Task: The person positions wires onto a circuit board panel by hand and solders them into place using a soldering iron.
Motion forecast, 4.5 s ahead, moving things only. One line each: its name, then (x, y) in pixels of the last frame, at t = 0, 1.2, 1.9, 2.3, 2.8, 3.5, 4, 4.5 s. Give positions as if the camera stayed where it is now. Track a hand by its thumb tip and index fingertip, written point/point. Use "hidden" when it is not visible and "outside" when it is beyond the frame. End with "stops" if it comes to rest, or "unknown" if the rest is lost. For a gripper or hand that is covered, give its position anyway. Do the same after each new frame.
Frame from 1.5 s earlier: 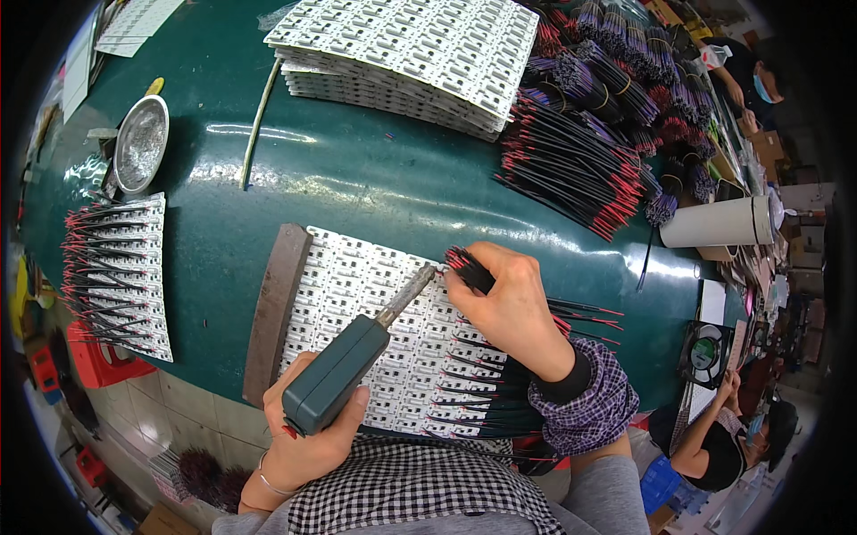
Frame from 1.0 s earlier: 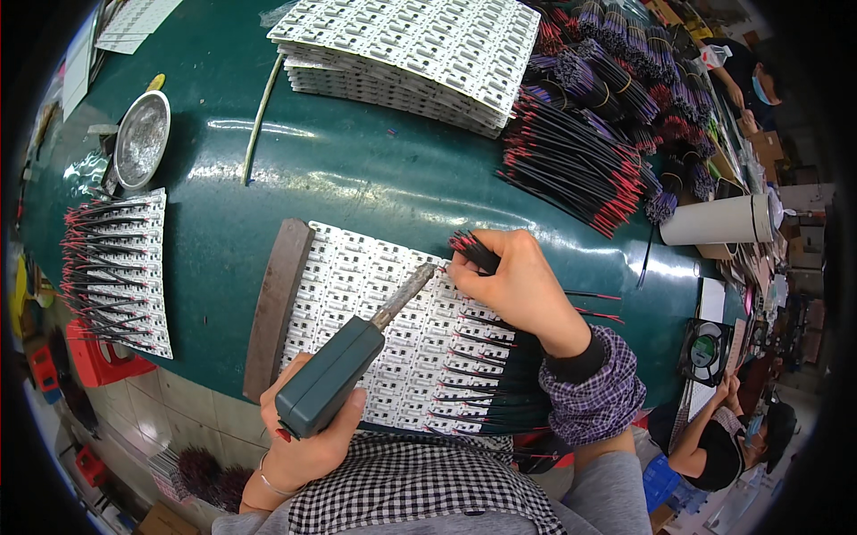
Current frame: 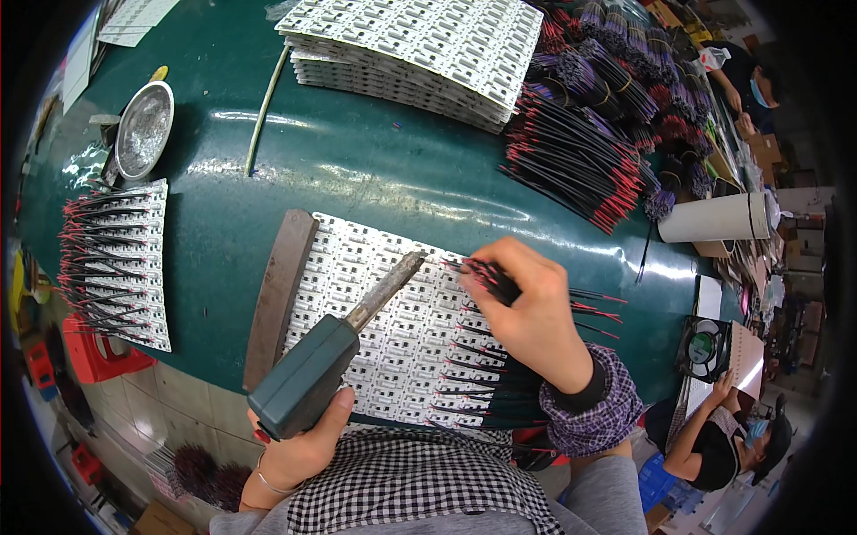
green soldering iron gun: (319, 360) (338, 369) (325, 374) (308, 372) (330, 379) (336, 382) (344, 381) (345, 382)
bundle of black wires with red tips: (498, 282) (475, 277) (473, 276) (503, 298) (468, 302) (467, 299) (468, 298) (470, 292)
left hand: (348, 405)/(325, 365) (357, 405)/(346, 388) (352, 409)/(339, 391) (339, 417)/(314, 376) (347, 411)/(335, 388) (350, 416)/(343, 401) stops
right hand: (473, 276)/(479, 258) (454, 282)/(466, 271) (453, 284)/(465, 274) (483, 306)/(476, 275) (452, 315)/(454, 289) (450, 312)/(454, 289) stops

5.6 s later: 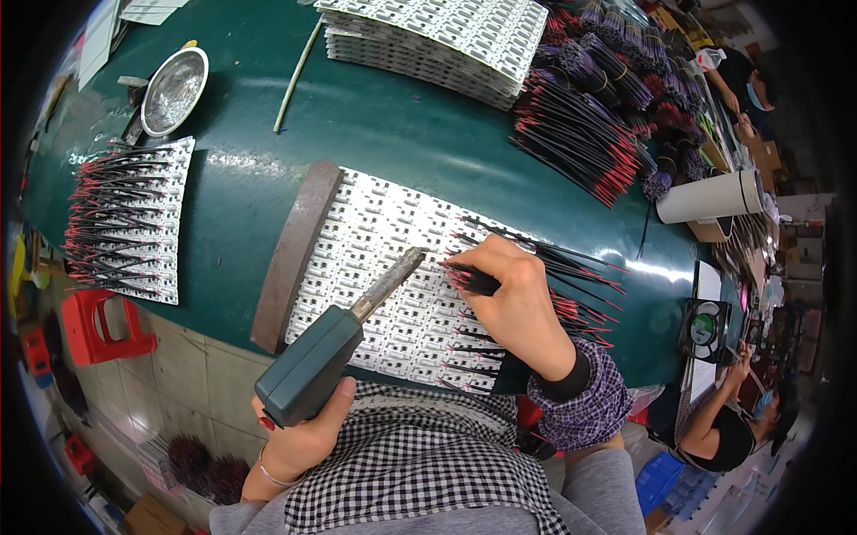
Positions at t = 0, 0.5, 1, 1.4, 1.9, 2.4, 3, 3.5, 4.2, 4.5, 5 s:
green soldering iron gun: (323, 349) (337, 349) (349, 350) (355, 349) (353, 352) (333, 359) (323, 360) (346, 365) (344, 366) (353, 368) (329, 375)
left hand: (349, 392)/(328, 348) (357, 382)/(344, 356) (360, 384)/(352, 362) (364, 383)/(357, 366) (363, 385)/(355, 367) (355, 392)/(346, 374) (348, 401)/(326, 358) (359, 397)/(351, 377) (354, 401)/(349, 385) (361, 396)/(354, 381) (350, 407)/(340, 384)
right hand: (473, 288)/(458, 260) (474, 286)/(468, 261) (462, 288)/(465, 260) (460, 286)/(465, 262) (460, 286)/(464, 261) (460, 285)/(464, 257) (454, 293)/(460, 277) (461, 303)/(458, 278) (459, 301)/(460, 275) (454, 291)/(459, 274) (456, 294)/(462, 276)

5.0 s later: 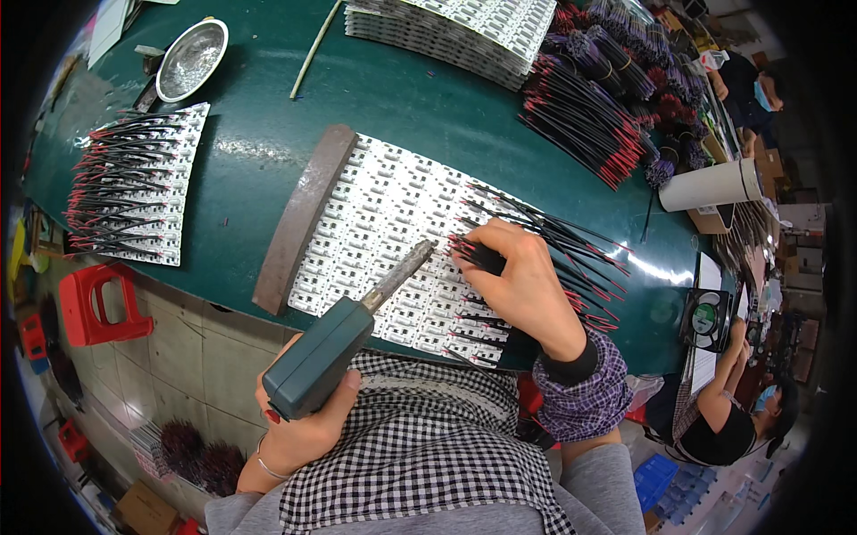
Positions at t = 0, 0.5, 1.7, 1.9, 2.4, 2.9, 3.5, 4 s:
green soldering iron gun: (332, 342) (330, 343) (347, 353) (352, 348) (346, 351) (353, 352) (320, 356) (333, 359)
bundle of black wires with red tips: (482, 255) (481, 277) (478, 273) (478, 272) (477, 272) (476, 265) (505, 274) (474, 288)
left hand: (353, 376)/(343, 352) (350, 375)/(338, 353) (358, 387)/(351, 368) (360, 380)/(354, 365) (358, 385)/(351, 369) (360, 384)/(354, 369) (344, 389)/(332, 370) (351, 394)/(339, 374)
right hand: (464, 264)/(471, 246) (462, 288)/(464, 264) (461, 284)/(466, 264) (461, 281)/(464, 263) (462, 281)/(466, 265) (457, 272)/(466, 258) (481, 277)/(480, 255) (454, 298)/(459, 276)

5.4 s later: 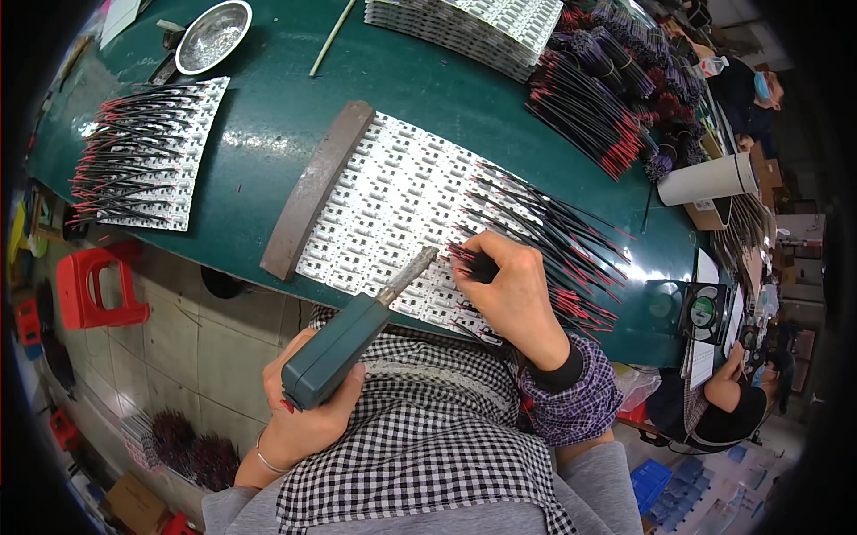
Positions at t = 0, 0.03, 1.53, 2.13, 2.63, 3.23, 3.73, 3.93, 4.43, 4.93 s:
green soldering iron gun: (348, 336) (348, 334) (328, 336) (325, 337) (330, 339) (346, 342) (340, 346) (347, 346) (329, 351) (316, 348)
bundle of black wires with red tips: (479, 265) (479, 263) (482, 256) (478, 277) (481, 275) (472, 274) (472, 271) (474, 268) (474, 269) (479, 296)
left hand: (359, 365)/(352, 352) (358, 364)/(351, 351) (350, 374)/(341, 356) (346, 372)/(334, 354) (348, 376)/(334, 351) (354, 376)/(348, 361) (351, 381)/(344, 364) (352, 380)/(346, 365) (347, 386)/(339, 368) (339, 389)/(324, 354)
right hand: (458, 270)/(465, 254) (458, 269)/(465, 254) (463, 260)/(470, 248) (461, 282)/(457, 260) (456, 281)/(461, 267) (454, 282)/(461, 264) (454, 279)/(460, 261) (451, 276)/(459, 262) (452, 277)/(459, 261) (455, 296)/(458, 282)

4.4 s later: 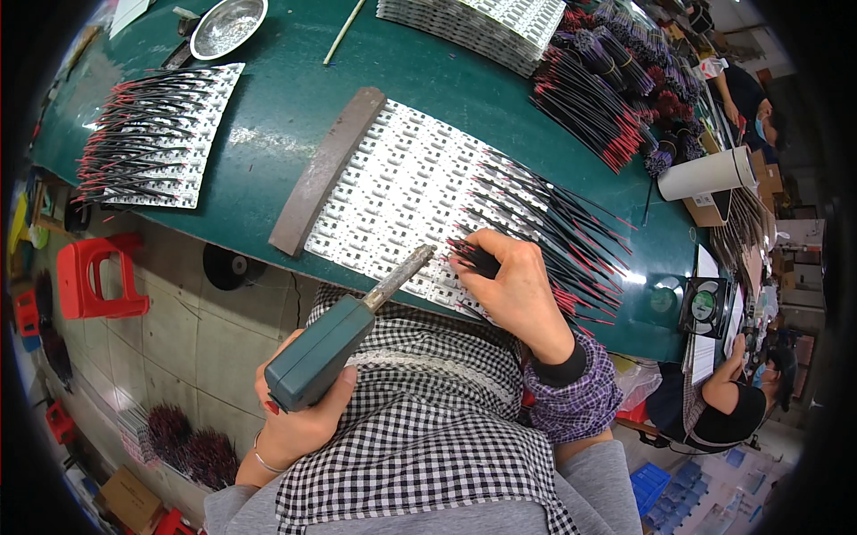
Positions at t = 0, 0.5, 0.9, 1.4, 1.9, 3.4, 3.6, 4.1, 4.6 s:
green soldering iron gun: (333, 337) (320, 335) (337, 340) (337, 342) (342, 343) (349, 352) (350, 354) (313, 352) (322, 359)
bundle of black wires with red tips: (479, 258) (485, 284) (476, 279) (476, 277) (473, 278) (471, 268) (469, 269) (491, 287) (471, 298)
left hand: (351, 374)/(343, 355) (342, 378)/(328, 342) (350, 378)/(338, 352) (350, 378)/(339, 357) (354, 380)/(345, 362) (356, 384)/(348, 373) (355, 383)/(346, 375) (341, 387)/(330, 367) (340, 389)/(328, 372)
right hand: (458, 266)/(465, 251) (461, 284)/(464, 269) (455, 282)/(462, 266) (454, 279)/(460, 264) (457, 287)/(459, 268) (445, 276)/(456, 264) (446, 275)/(458, 265) (465, 282)/(468, 268) (445, 300)/(452, 285)

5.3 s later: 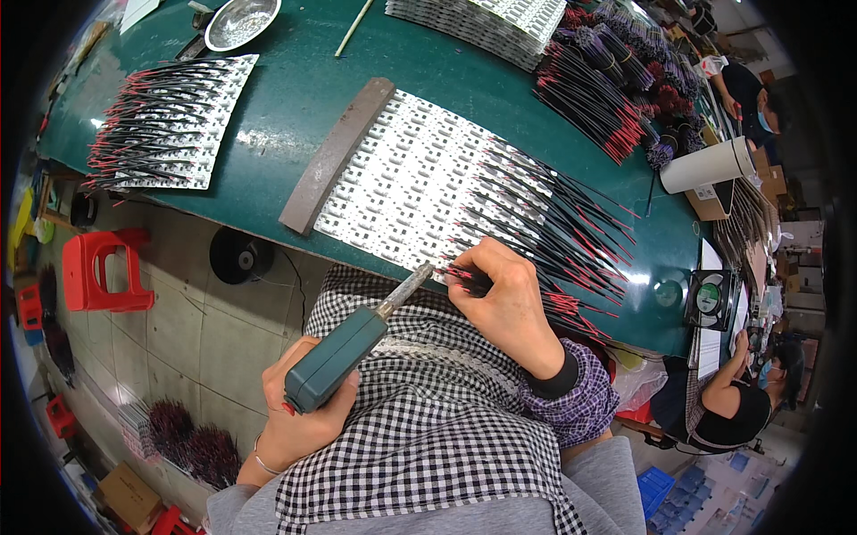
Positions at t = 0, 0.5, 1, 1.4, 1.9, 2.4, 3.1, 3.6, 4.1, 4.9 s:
green soldering iron gun: (348, 345) (339, 349) (329, 351) (287, 339) (296, 342) (308, 343) (314, 348) (321, 352) (304, 350) (310, 341)
bundle of black wires with red tips: (475, 281) (476, 279) (476, 277) (498, 276) (450, 266) (448, 266) (447, 264) (447, 259) (464, 264) (459, 255)
left hand: (353, 376)/(345, 364) (349, 379)/(342, 365) (348, 386)/(338, 370) (319, 374)/(303, 342) (318, 372)/(304, 347) (326, 371)/(313, 347) (331, 378)/(323, 361) (330, 379)/(323, 364) (323, 377)/(310, 352) (328, 370)/(315, 343)
right hand: (452, 283)/(461, 271) (454, 279)/(462, 268) (452, 277)/(461, 266) (466, 275)/(466, 250) (433, 275)/(430, 254) (431, 267)/(435, 256) (428, 271)/(433, 255) (423, 264)/(431, 253) (436, 263)/(436, 249) (439, 255)/(443, 243)

